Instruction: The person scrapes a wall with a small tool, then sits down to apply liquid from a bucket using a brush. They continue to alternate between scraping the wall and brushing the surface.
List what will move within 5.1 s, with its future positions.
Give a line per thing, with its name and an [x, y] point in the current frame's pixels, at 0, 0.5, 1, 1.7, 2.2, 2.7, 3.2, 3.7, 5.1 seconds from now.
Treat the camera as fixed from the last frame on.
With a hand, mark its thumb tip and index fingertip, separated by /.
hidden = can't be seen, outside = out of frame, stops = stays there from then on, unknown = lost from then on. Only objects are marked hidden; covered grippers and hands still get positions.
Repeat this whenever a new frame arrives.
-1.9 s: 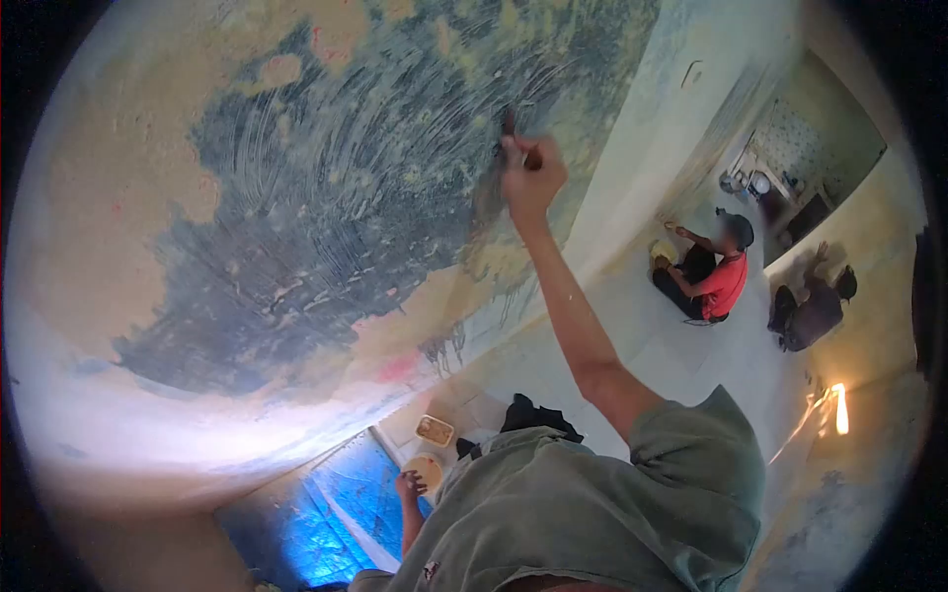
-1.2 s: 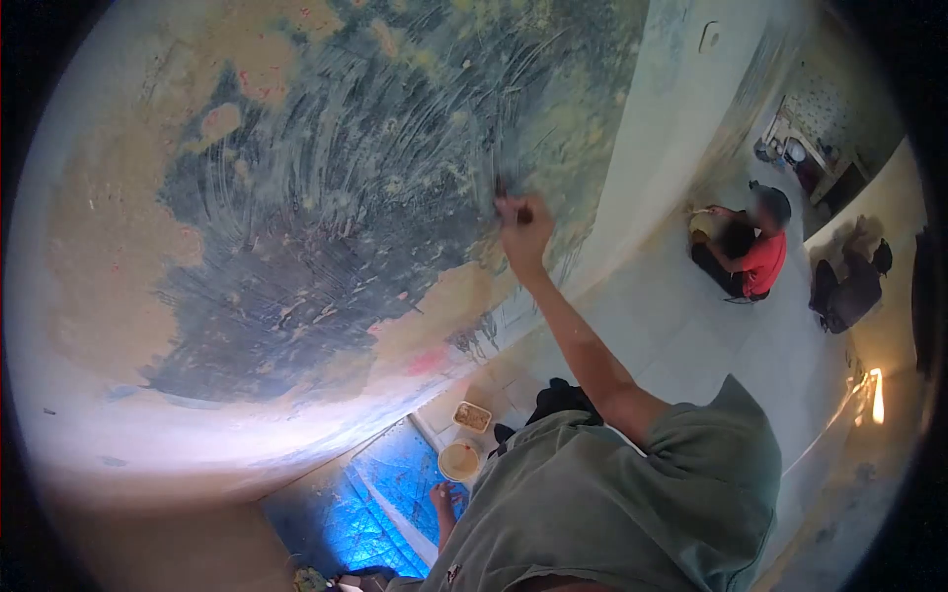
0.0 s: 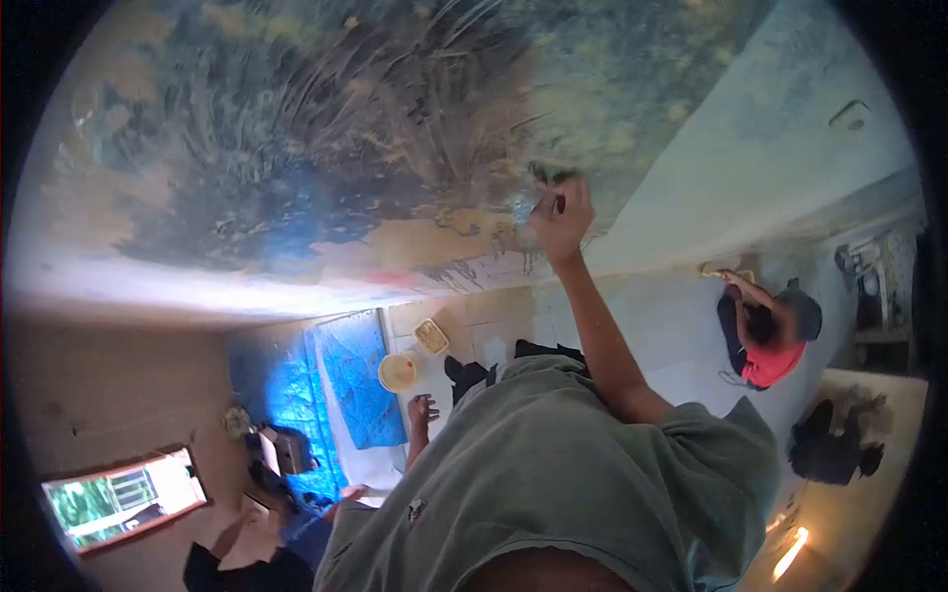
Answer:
small dark flat scraper: [545, 184] [443, 183] [382, 113] [401, 107] [406, 154] [384, 154] [376, 91] [409, 176] [384, 52]
left hand: [423, 395]/[429, 394] [414, 375]/[419, 375] [380, 383]/[386, 384] [370, 373]/[377, 371] [374, 377]/[380, 378] [385, 355]/[391, 357] [385, 375]/[391, 376] [376, 352]/[384, 356] [388, 382]/[394, 383]
right hand: [549, 188]/[553, 191] [439, 169]/[446, 180] [369, 145]/[378, 160] [391, 135]/[396, 154] [407, 156]/[405, 167] [385, 138]/[388, 151] [370, 100]/[380, 128] [402, 177]/[407, 198] [380, 71]/[386, 95]

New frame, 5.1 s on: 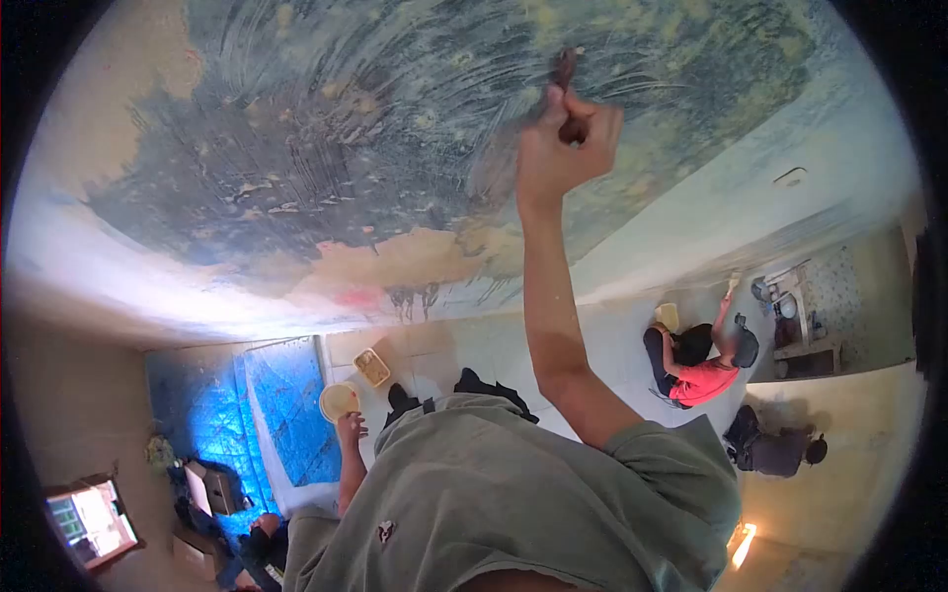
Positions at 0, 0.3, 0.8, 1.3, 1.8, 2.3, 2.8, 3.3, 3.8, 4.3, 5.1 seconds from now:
small dark flat scraper: [564, 80] [514, 142] [555, 58] [547, 60] [560, 60] [455, 135] [447, 188] [515, 106] [520, 133] [543, 88] [552, 57]
left hand: [352, 410]/[357, 411] [368, 418]/[372, 417] [353, 419]/[358, 420] [333, 411]/[337, 409] [338, 424]/[343, 426] [340, 405]/[345, 406] [334, 422]/[339, 421] [332, 419]/[336, 417] [344, 408]/[349, 408] [343, 405]/[348, 407] [347, 416]/[351, 415]
right hand: [546, 90]/[554, 112] [510, 147]/[515, 160] [535, 82]/[545, 98] [536, 75]/[543, 98] [553, 73]/[556, 94] [453, 151]/[454, 158] [451, 187]/[453, 198] [515, 122]/[515, 135] [510, 140]/[517, 155] [537, 109]/[542, 124] [541, 74]/[553, 89]

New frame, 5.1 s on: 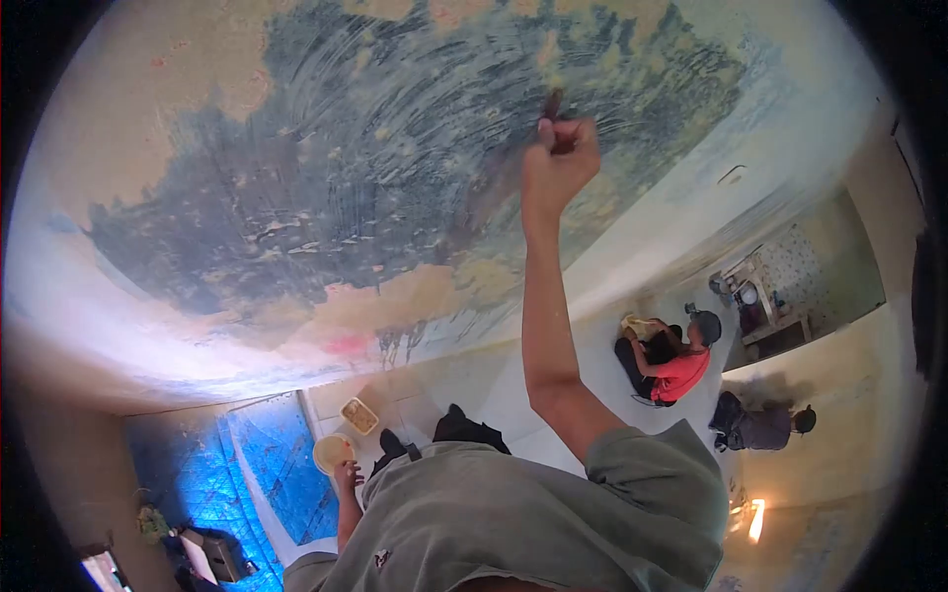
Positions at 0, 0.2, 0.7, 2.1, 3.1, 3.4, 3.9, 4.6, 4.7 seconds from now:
small dark flat scraper: [551, 111] [511, 165] [544, 121] [498, 317] [445, 337] [419, 352] [474, 131] [449, 189] [464, 139]
left hand: [352, 461]/[355, 461] [349, 464]/[353, 463] [350, 453]/[354, 452] [500, 330]/[487, 314] [443, 349]/[432, 336] [407, 365]/[401, 356] [341, 420]/[340, 416] [344, 474]/[344, 474] [341, 472]/[342, 472]
right hand: [542, 125]/[553, 137] [504, 176]/[515, 186] [541, 134]/[547, 146] [504, 316]/[499, 319] [450, 330]/[443, 328] [422, 358]/[425, 349] [483, 142]/[483, 147] [443, 184]/[450, 198] [458, 161]/[465, 179]

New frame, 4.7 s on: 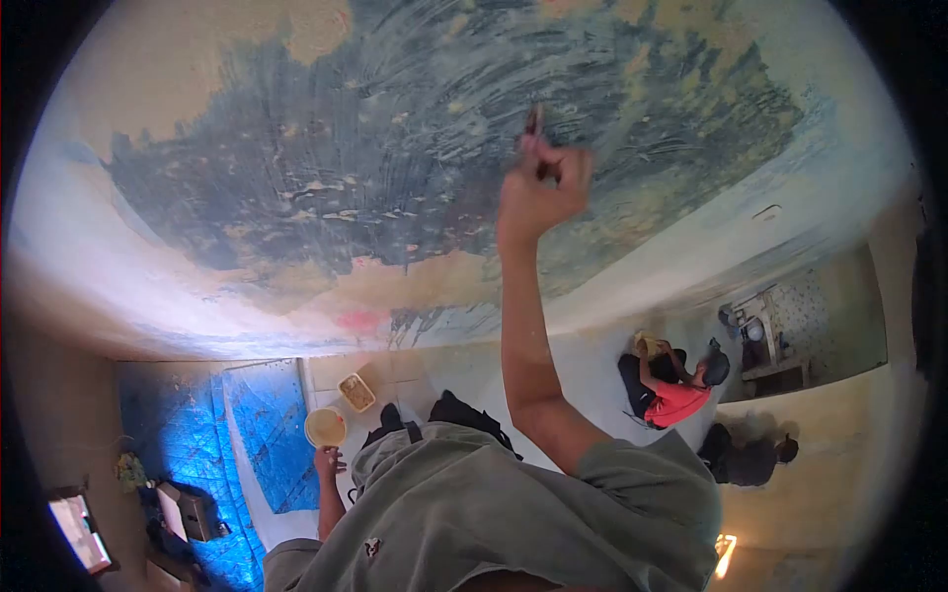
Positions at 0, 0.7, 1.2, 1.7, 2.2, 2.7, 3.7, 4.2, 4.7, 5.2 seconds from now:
small dark flat scraper: [533, 130] [510, 180] [559, 153] [524, 176] [611, 84] [621, 72] [567, 113] [439, 180] [436, 223] [486, 204]
left hand: [334, 448]/[334, 449] [335, 442]/[336, 441] [338, 446]/[339, 445] [333, 440]/[335, 439] [339, 437]/[342, 436] [340, 433]/[342, 433] [343, 422]/[346, 423] [341, 438]/[344, 439] [337, 436]/[340, 437] [335, 444]/[337, 444]
right hand: [522, 152]/[528, 171] [506, 175]/[512, 192] [552, 164]/[555, 180] [521, 193]/[523, 202] [605, 100]/[609, 116] [613, 89]/[620, 99] [559, 127]/[559, 140] [455, 195]/[451, 206] [445, 231]/[444, 237] [498, 210]/[498, 214]

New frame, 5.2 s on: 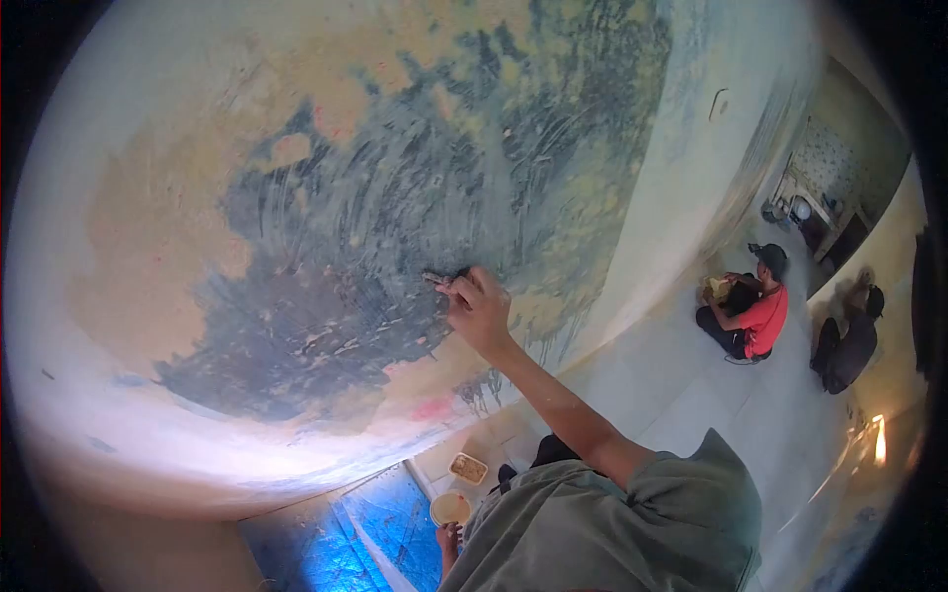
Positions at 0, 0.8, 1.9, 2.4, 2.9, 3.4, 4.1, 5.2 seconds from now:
small dark flat scraper: [443, 283] [550, 305] [537, 375] [370, 390] [279, 343] [208, 310] [240, 327] [278, 316]
left hand: [454, 521]/[457, 520] [520, 372]/[520, 367] [542, 394]/[536, 391] [377, 399]/[365, 394] [283, 354]/[280, 351] [224, 326]/[221, 321] [247, 338]/[253, 338] [285, 330]/[291, 334]
right hand: [457, 281]/[456, 286] [561, 308]/[557, 314] [540, 377]/[533, 372] [511, 388]/[506, 392] [520, 379]/[515, 382] [496, 382]/[491, 387] [487, 388]/[482, 391] [490, 388]/[485, 391]

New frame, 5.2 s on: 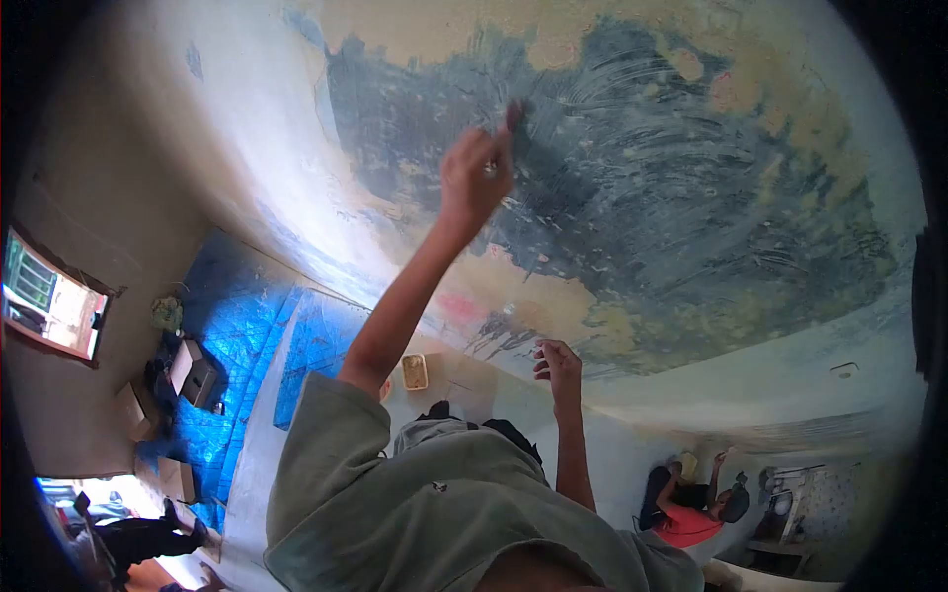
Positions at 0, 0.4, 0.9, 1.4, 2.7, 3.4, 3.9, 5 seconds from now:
small dark flat scraper: [510, 123] [516, 142] [498, 160] [485, 164] [527, 118] [528, 190] [512, 144] [540, 199]
left hand: [501, 137]/[503, 145] [505, 158]/[506, 165] [489, 174]/[490, 178] [482, 174]/[480, 179] [521, 138]/[522, 139] [521, 197]/[520, 204] [507, 162]/[505, 169] [522, 191]/[520, 196]
right hand: [546, 344]/[539, 343] [535, 349]/[529, 351] [551, 469]/[545, 466] [551, 442]/[548, 442] [551, 443]/[547, 444] [548, 454]/[545, 455] stops

